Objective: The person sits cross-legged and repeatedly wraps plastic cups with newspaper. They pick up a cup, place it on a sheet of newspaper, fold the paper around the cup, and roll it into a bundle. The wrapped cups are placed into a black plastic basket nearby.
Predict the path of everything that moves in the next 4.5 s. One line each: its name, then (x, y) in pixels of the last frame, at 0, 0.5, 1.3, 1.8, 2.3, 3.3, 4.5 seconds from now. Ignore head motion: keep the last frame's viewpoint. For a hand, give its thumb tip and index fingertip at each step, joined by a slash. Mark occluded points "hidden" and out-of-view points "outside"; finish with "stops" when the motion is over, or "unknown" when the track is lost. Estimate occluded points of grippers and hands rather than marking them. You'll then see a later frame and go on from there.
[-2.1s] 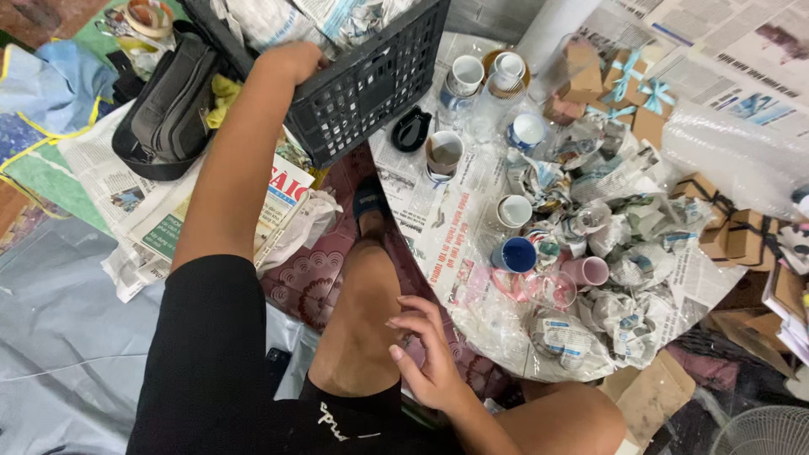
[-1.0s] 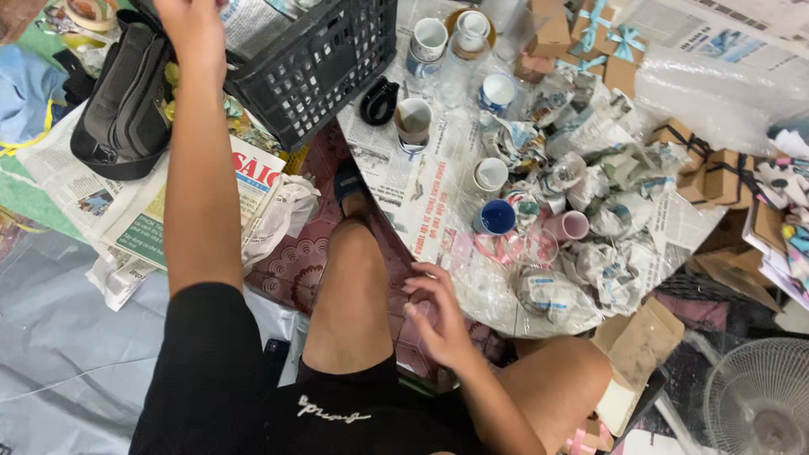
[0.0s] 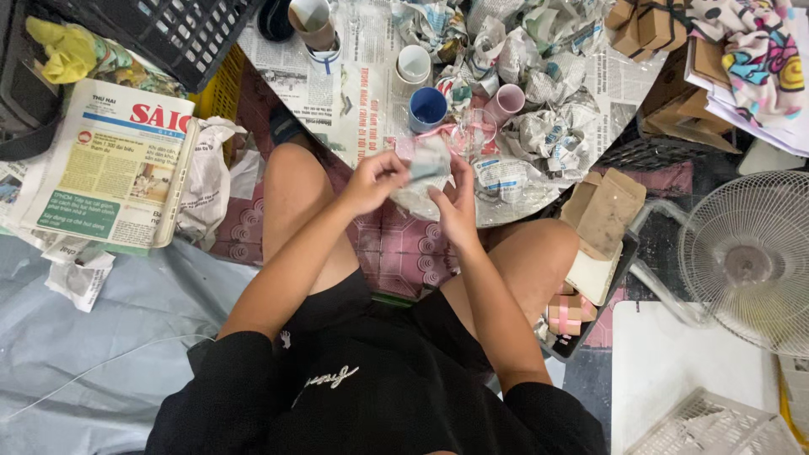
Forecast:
newspaper sheet with light blue text panel: (423, 162) (406, 157) (416, 167) (420, 160) (310, 157) (301, 198) (304, 189)
white cup with small picture: (413, 64) (413, 64) (413, 64) (413, 64) (413, 64) (413, 64) (365, 50)
left hand: (406, 178)/(403, 176) (383, 151)/(381, 146) (390, 162)/(395, 159) (349, 146)/(360, 142) (243, 127)/(245, 115) (354, 227)/(344, 174) (347, 212)/(343, 195)
right hand: (430, 188)/(449, 155) (422, 189)/(424, 176) (452, 174)/(448, 167) (493, 164)/(490, 158) (420, 225)/(405, 225) (395, 128)/(393, 117) (364, 73)/(377, 28)

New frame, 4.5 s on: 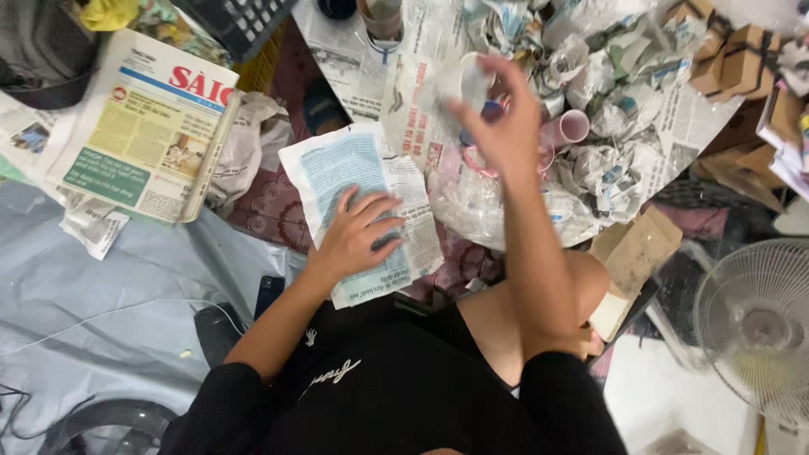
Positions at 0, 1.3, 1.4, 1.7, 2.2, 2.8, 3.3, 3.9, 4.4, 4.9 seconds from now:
newspaper sheet with light blue text panel: (359, 212) (364, 244) (369, 239) (365, 246) (359, 239) (352, 236) (353, 239) (356, 229) (355, 219) (353, 232)
white cup with small picture: (455, 86) (362, 212) (361, 209) (356, 200) (349, 185) (356, 174) hidden hidden hidden hidden
left hand: (398, 243)/(397, 226) (322, 228)/(326, 223) (324, 239)/(328, 238) (351, 228)/(339, 207) (348, 223)/(349, 171) (356, 209)/(354, 161) (353, 207)/(363, 166) (351, 213)/(360, 199) (344, 214)/(359, 165) (345, 225)/(359, 184)
right hand: (452, 112)/(476, 69) (379, 221)/(381, 189) (380, 219)/(384, 188) (377, 224)/(383, 184) (369, 195)/(382, 172) (379, 169)/(385, 164) (361, 202)/(374, 159) (371, 203)/(375, 169) (366, 218)/(365, 171) (364, 225)/(366, 189)

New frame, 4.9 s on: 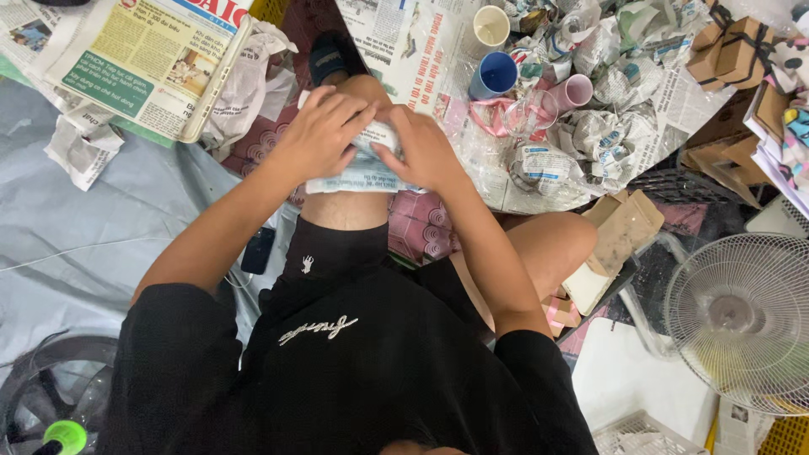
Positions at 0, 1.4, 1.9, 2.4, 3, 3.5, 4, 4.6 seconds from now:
newspaper sheet with light blue text panel: (363, 158) (357, 195) (355, 196) (353, 184) (406, 171) (434, 185) (525, 163) (585, 78)
left hand: (354, 152)/(375, 106) (350, 217)/(357, 165) (345, 218)/(346, 173) (358, 206)/(352, 158) (409, 196)/(418, 145) (426, 201)/(451, 162) (523, 174)/(535, 121) (525, 146)/(539, 145)
right hand: (375, 151)/(381, 112) (363, 214)/(351, 179) (388, 210)/(383, 183) (377, 212)/(372, 193) (428, 212)/(429, 186) (430, 214)/(459, 165) (523, 180)/(539, 165) (570, 89)/(614, 60)

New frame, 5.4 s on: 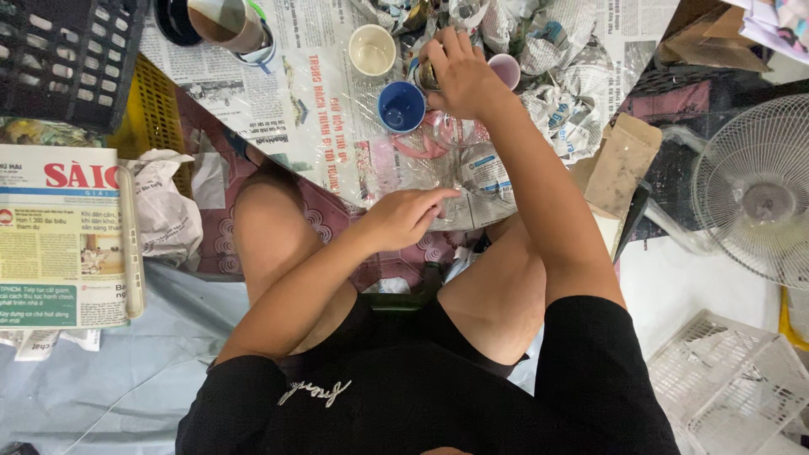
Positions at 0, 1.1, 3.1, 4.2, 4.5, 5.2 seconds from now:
newspaper sheet with light blue text panel: (430, 71) (438, 96) stops
newspaper sheet with blue headline: hidden hidden outside (393, 210) (401, 204) (422, 192)
left hand: (432, 214)/(456, 192) (229, 184)/(231, 156) outside (397, 213)/(401, 179) (371, 199)/(383, 168) (392, 217)/(397, 189)
right hand: (431, 98)/(424, 55) (356, 294)/(346, 223) (374, 262)/(365, 240) (395, 240)/(403, 234) (445, 194)/(444, 195) (423, 208)/(434, 207)

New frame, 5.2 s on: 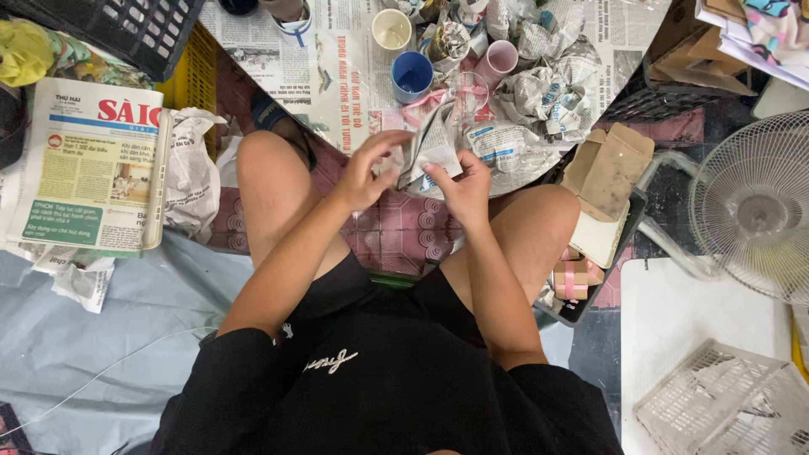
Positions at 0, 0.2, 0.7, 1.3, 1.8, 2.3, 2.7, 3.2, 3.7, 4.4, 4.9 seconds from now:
newspaper sheet with blue headline: (427, 149) (424, 149) (429, 157) (401, 174) (404, 157) (377, 136) (406, 155) (391, 146) (411, 170) (397, 159) (331, 130)
left hand: (399, 167)/(406, 143) (398, 166)/(404, 161) (399, 169)/(410, 154) (352, 132)/(367, 143) (378, 148)/(382, 145) (329, 118)/(337, 123) (398, 167)/(397, 163) (359, 131)/(363, 123) (387, 152)/(385, 150) (371, 139)/(375, 130) (222, 125)/(223, 109)
right hand: (428, 166)/(437, 166) (426, 170)/(435, 164) (422, 180)/(430, 164) (453, 161)/(460, 170) (416, 185)/(441, 140) (440, 158)/(457, 139) (401, 184)/(432, 139) (420, 162)/(448, 144) (425, 163)/(445, 135) (435, 156)/(441, 149) (434, 172)/(432, 167)

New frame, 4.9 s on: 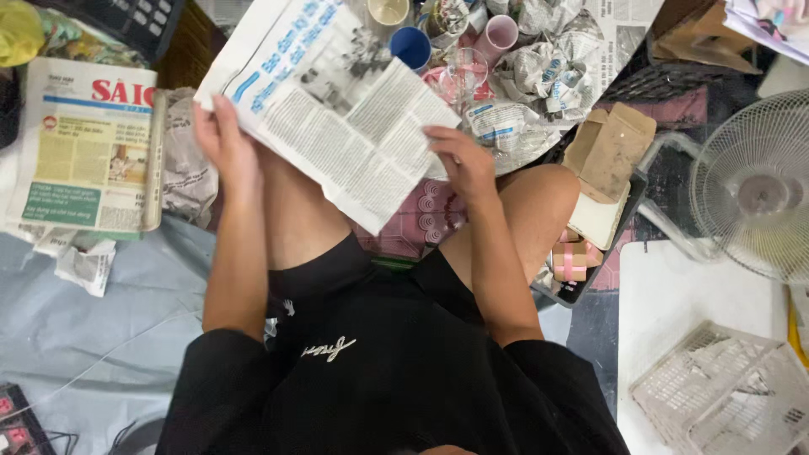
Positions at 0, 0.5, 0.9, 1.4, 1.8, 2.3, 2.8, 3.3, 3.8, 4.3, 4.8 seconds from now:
newspaper sheet with blue headline: (329, 107) (284, 179) (300, 193) (288, 206) (293, 207) (294, 211) (301, 217) (302, 226) (304, 219) (303, 222) (298, 225)
blue plastic cup: (410, 48) (410, 48) (410, 48) (410, 48) (409, 38) (400, 43) (273, 130) (260, 145) (271, 148) (272, 154) (275, 157)
left hand: (220, 103)/(221, 87) (219, 184)/(175, 163) (337, 172)/(304, 122) (341, 207)/(346, 200) (344, 209)/(349, 202) (344, 211)/(346, 207) (342, 221)/(336, 215) (252, 156)/(238, 151) (269, 154)/(268, 132) (277, 170)/(266, 136) (283, 184)/(267, 141)
right hand: (434, 151)/(432, 145) (374, 197)/(372, 189) (376, 189)/(372, 173) (400, 89)/(410, 32) (399, 68)/(402, 12) (393, 72)/(395, 1) (294, 148)/(290, 94) (282, 167)/(268, 112) (288, 172)/(267, 120) (297, 181)/(268, 128) (304, 180)/(291, 126)

